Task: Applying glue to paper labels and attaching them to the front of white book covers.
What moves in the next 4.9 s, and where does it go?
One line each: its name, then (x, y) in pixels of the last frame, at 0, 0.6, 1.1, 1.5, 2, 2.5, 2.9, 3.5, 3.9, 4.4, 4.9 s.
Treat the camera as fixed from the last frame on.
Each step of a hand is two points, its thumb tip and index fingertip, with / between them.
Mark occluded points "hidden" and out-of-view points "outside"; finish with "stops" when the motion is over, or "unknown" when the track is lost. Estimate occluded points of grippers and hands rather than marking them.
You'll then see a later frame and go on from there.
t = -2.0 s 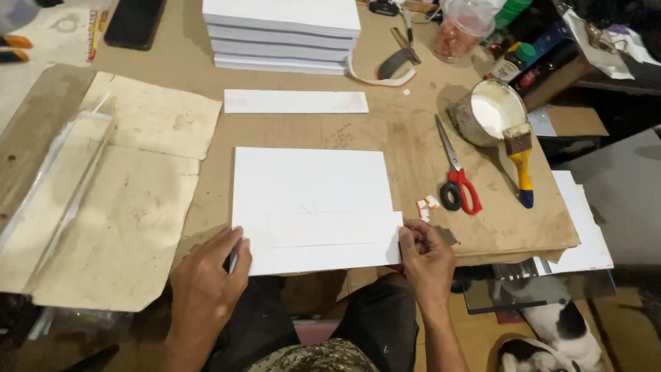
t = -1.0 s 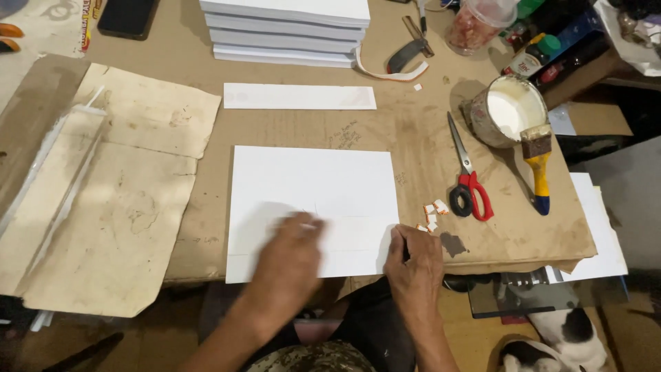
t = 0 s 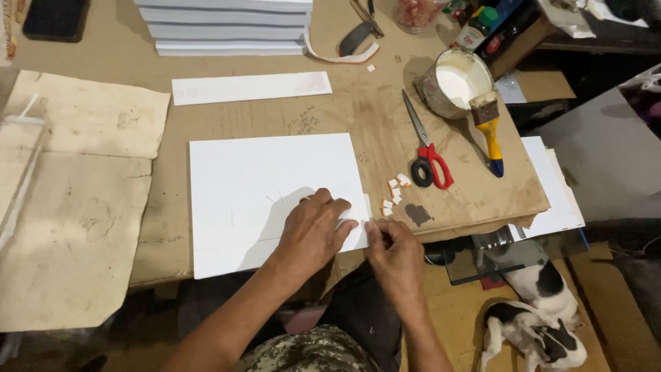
red and black scissors: (427, 149) (454, 198) (433, 295) (394, 329) (383, 353) (374, 342) (367, 337) (378, 324) (379, 328) (389, 337) (385, 343)
bunch of white paper label strips: (284, 223) (293, 226) (318, 257) (319, 310) (321, 329) (323, 331) (328, 332) (329, 330) (334, 333) (334, 329) (329, 332)
left hand: (347, 223)/(344, 207) (344, 220)/(342, 194) (374, 248)/(376, 238) (381, 298)/(375, 296) (365, 318)/(364, 314) (362, 325)/(363, 302) (358, 325)/(364, 307) (373, 323)/(375, 302) (374, 323)/(377, 312) (377, 320)/(376, 307) (375, 323)/(372, 305)
right hand: (369, 225)/(370, 227) (454, 228)/(466, 209) (408, 313)/(409, 322) (397, 337)/(377, 354) outside outside outside (359, 366)/outside (358, 368)/outside outside outside

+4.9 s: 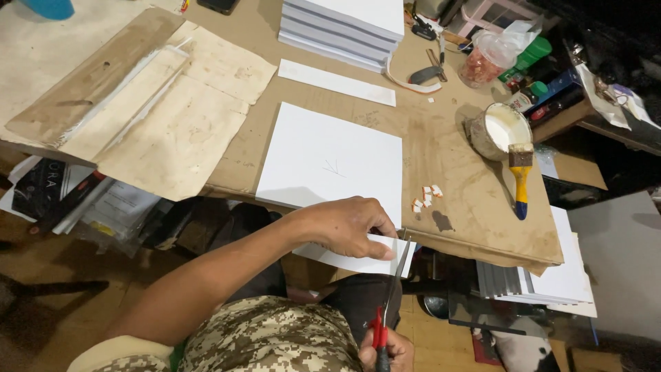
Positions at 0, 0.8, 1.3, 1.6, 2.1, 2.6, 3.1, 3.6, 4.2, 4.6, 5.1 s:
red and black scissors: (384, 310) (384, 313) (383, 313) (387, 318) (384, 318) (379, 317) (403, 304) (483, 216) (475, 214) (474, 211) (476, 206)
bunch of white paper label strips: (351, 260) (354, 265) (349, 265) (350, 267) (351, 269) (344, 270) (320, 266) (319, 261) (329, 97) (341, 92) (342, 96)
left hand: (394, 257)/(391, 254) (393, 263)/(395, 260) (391, 263)/(391, 247) (391, 263)/(389, 257) (389, 268)/(390, 261) (381, 265)/(382, 255) (352, 258)/(354, 255) (368, 230)/(359, 244) (395, 90)/(375, 90) (331, 110)/(332, 101) (329, 108)/(329, 100)
right hand: (358, 343)/(366, 355) (356, 343)/(365, 356) (355, 347)/(362, 357) (381, 338)/(371, 351) (354, 347)/(363, 360) (346, 348)/(361, 363) (378, 322)/(392, 319) (479, 231)/(485, 225) (470, 236)/(476, 228) (471, 233)/(476, 226) (472, 228)/(477, 222)

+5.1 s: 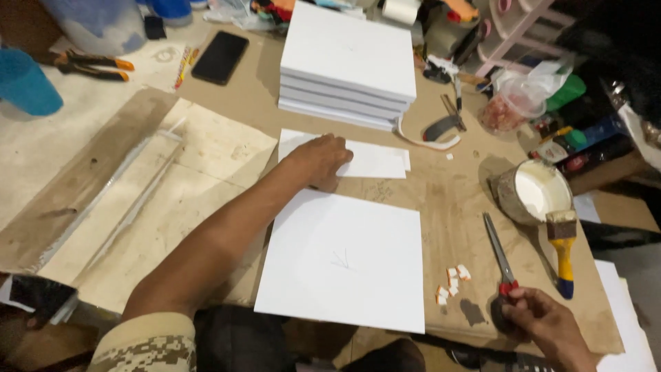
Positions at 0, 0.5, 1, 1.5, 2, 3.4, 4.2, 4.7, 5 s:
bunch of white paper label strips: (349, 163) (345, 163) (346, 164) (408, 247) (393, 268) (381, 302) (377, 164) (358, 163) (358, 163)
single white paper label strip: hidden hidden hidden hidden hidden hidden (461, 324) (449, 284) (339, 273)
left hand: (336, 178)/(335, 167) (331, 172)/(337, 159) (335, 158)/(341, 158) (387, 260)/(391, 251) (367, 309)/(395, 282) outside/(386, 311) (354, 164)/(373, 172) (382, 305)/(387, 249) (248, 311)/(249, 316)
right hand: (505, 308)/(511, 300) (505, 311)/(509, 302) (505, 308)/(511, 299) (415, 258)/(405, 251) (378, 313)/(388, 299) (390, 330)/(380, 320) (477, 330)/(491, 325) (436, 285)/(443, 278) (313, 270)/(333, 309)

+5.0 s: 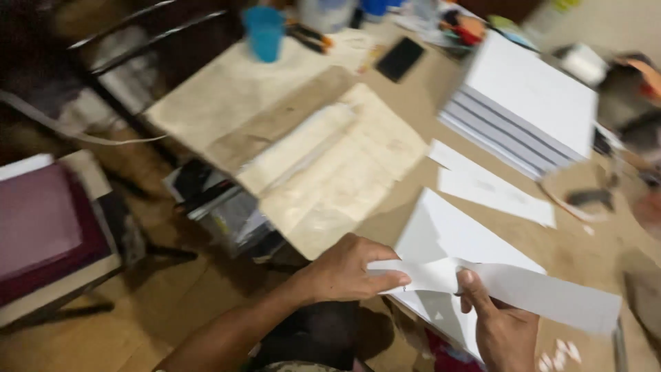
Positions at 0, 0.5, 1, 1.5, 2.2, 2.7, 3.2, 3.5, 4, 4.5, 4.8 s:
red and black scissors: (620, 349) (620, 349) (620, 349) (620, 349) (620, 349) (620, 349) outside outside outside stops
single white paper label strip: (494, 284) (360, 160) (336, 154) (326, 165) (318, 170) (307, 157) (283, 124) stops
left hand: (402, 278)/(395, 282) (261, 232)/(262, 227) (278, 235)/(279, 192) (288, 239)/(284, 180) (287, 245)/(289, 178) (271, 234)/(288, 169) (336, 257)/(348, 209) (430, 337)/(451, 305) (432, 328)/(469, 296) (426, 324)/(470, 294) (436, 333)/(469, 292)
right hand: (463, 271)/(471, 313) (322, 147)/(333, 153) (295, 142)/(325, 161) (342, 116)/(345, 118) (343, 111)/(349, 116) (365, 112)/(370, 110) outside outside outside outside outside

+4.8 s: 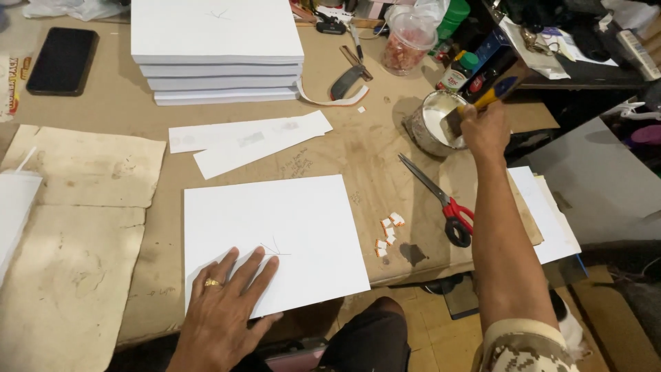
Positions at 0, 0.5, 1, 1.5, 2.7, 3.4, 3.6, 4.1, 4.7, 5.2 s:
red and black scissors: (447, 204) (456, 206) (494, 210) stops
yellow and blue glue brush: (481, 102) (505, 105) (510, 120) (505, 131) outside (417, 364) outside outside outside outside
white book block with pencil mark: (273, 246) (273, 246) (273, 246) (273, 246) (279, 260) (273, 262) (276, 261) (276, 266) (276, 270) (278, 272)
left hand: (279, 317)/(273, 262) (465, 282)/(462, 221) (497, 272)/(495, 245) (438, 311)/(454, 279) (264, 318)/(259, 316) (263, 319)/(252, 323) (259, 323)/(258, 317) (260, 332)/(261, 311) (264, 334)/(266, 317) (213, 353)/(225, 317)
right hand: (468, 105)/(483, 112) (500, 104)/(506, 107) (507, 117)/(509, 118) (502, 125)/(504, 131) outside (401, 357)/(403, 350) outside outside outside outside/(445, 363)

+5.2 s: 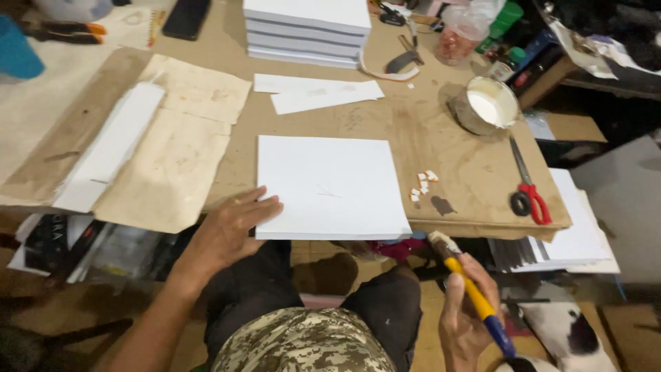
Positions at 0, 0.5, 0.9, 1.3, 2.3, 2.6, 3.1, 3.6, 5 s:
yellow and blue glue brush: (468, 287) (417, 278) (326, 294) (431, 275) (374, 283) (364, 276) (315, 310) (394, 272) (492, 266)
white book block with pencil mark: (327, 188) (341, 190) (339, 189) (338, 187) (336, 188) (338, 188) (336, 188) (339, 187) (333, 186)
left hand: (268, 238)/(283, 209) (287, 238)/(305, 219) (298, 250)/(304, 220) (275, 231)/(298, 215) (277, 238)/(300, 218) (282, 236)/(301, 216) (292, 246)/(299, 217) (278, 234)/(299, 214) (279, 233)/(284, 208)
right hand: (458, 277)/(463, 268) (404, 269)/(407, 258) (317, 291)/(317, 281) (416, 265)/(418, 255) (360, 279)/(361, 267) (350, 271)/(353, 259) (305, 303)/(305, 296) (384, 265)/(384, 255) (498, 263)/(493, 253)

